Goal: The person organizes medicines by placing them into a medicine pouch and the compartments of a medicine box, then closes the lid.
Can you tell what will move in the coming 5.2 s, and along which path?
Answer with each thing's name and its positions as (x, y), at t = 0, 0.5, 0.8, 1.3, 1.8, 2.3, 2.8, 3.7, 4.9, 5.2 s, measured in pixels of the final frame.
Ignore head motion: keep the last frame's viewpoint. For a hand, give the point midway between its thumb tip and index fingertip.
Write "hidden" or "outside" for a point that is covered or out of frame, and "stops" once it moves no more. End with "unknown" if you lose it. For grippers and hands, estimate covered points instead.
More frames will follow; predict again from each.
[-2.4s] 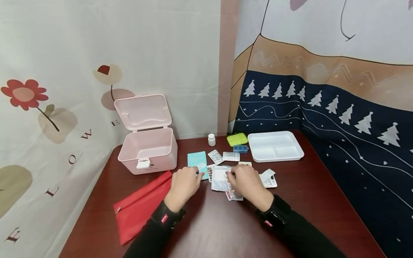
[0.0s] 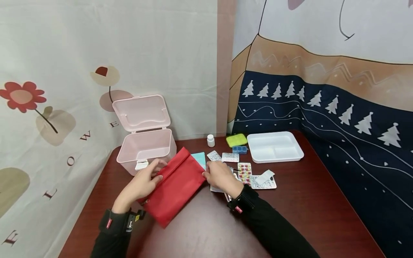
red zipper pouch: (174, 186) (182, 166) (183, 162) (178, 165) (178, 161) (180, 164) stops
left hand: (164, 173) (177, 159) (180, 160) (179, 159) (178, 161) (173, 161) (174, 161) (171, 161) stops
right hand: (206, 176) (211, 162) (194, 170) (184, 176) (187, 173) (196, 176) (198, 167) (207, 161) (205, 165) (205, 166)

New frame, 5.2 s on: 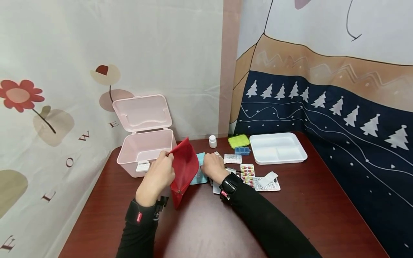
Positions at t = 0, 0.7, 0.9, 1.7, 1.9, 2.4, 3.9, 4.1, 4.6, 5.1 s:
light blue flat packet: (201, 171) (215, 157) (212, 155) (192, 166) (192, 167) stops
right hand: (206, 167) (219, 155) (215, 154) (195, 165) (195, 166) (192, 167) (231, 153) (239, 155) (241, 177) (240, 184)

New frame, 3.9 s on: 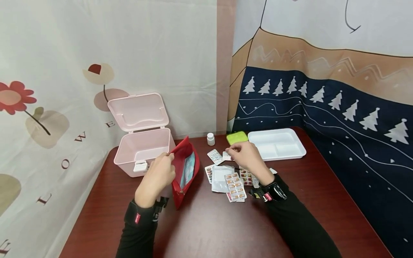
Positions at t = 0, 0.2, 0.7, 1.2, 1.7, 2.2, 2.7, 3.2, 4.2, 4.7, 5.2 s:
light blue flat packet: (188, 169) (188, 170) (188, 169) (188, 169) (188, 169) (188, 170) (188, 170) (188, 170) (185, 180) (190, 172) (189, 178)
blister pack of orange capsules: (235, 186) (235, 186) (235, 186) (233, 188) (229, 187) (223, 179) (221, 174) (218, 162) (189, 162) (182, 169) (180, 179)
right hand: (229, 151) (237, 153) (240, 175) (238, 182) (235, 178) (232, 170) (231, 166) (228, 155) (195, 154) (187, 161) (185, 171)

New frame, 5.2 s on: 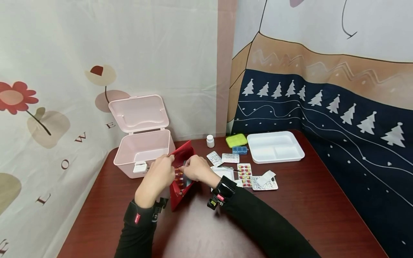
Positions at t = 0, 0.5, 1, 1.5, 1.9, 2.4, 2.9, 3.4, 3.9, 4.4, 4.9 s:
light blue flat packet: (188, 179) (187, 176) (187, 173) (190, 168) stops
white wrapped adhesive bandage: (265, 178) (265, 178) (265, 178) (265, 178) (265, 178) (265, 178) (263, 179) (262, 180) (262, 179) (258, 176) (245, 168)
right hand: (185, 172) (186, 177) (187, 175) (199, 167) (210, 162) (229, 162) (251, 166) (266, 178) (268, 179) (263, 174) (251, 166)

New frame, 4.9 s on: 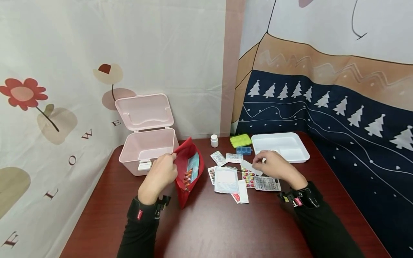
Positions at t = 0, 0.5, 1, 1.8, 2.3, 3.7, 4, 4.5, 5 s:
light blue flat packet: (194, 166) (194, 166) (194, 166) (193, 177) hidden (195, 167) stops
white wrapped adhesive bandage: (251, 168) (237, 160) (210, 155) (189, 167) (186, 171) (188, 174) stops
right hand: (256, 167) (240, 160) (213, 156) (191, 168) (186, 172) (231, 168) (242, 177) (246, 184) (247, 184)

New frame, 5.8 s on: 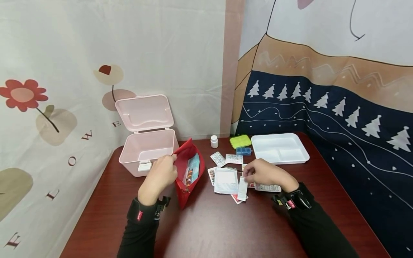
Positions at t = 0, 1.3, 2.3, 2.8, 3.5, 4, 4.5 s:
white wrapped adhesive bandage: (243, 188) (197, 164) (185, 175) (186, 173) stops
right hand: (246, 182) (204, 158) (186, 168) (190, 168) (213, 167) (239, 168) (259, 175)

